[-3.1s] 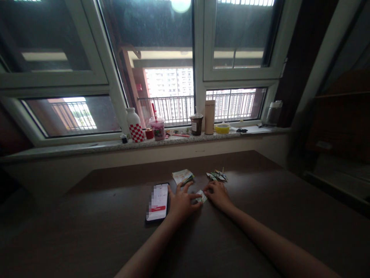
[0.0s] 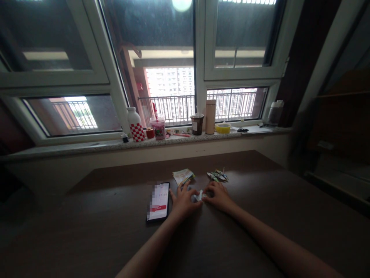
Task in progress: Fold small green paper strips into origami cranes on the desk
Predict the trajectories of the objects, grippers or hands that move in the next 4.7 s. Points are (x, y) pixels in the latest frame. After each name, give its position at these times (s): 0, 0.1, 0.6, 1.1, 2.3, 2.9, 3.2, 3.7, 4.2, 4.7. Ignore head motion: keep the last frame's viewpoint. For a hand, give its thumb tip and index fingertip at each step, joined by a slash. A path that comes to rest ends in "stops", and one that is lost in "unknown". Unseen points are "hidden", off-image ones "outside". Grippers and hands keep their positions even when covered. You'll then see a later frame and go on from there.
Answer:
left hand: (201, 202)/(199, 196) (201, 202)/(199, 196) (201, 203)/(199, 195) (202, 202)/(202, 197) (199, 201)/(202, 197) (199, 201)/(201, 195) (198, 201)/(197, 194) (195, 200)/(198, 199) (197, 198)/(197, 197) (197, 196)/(198, 195)

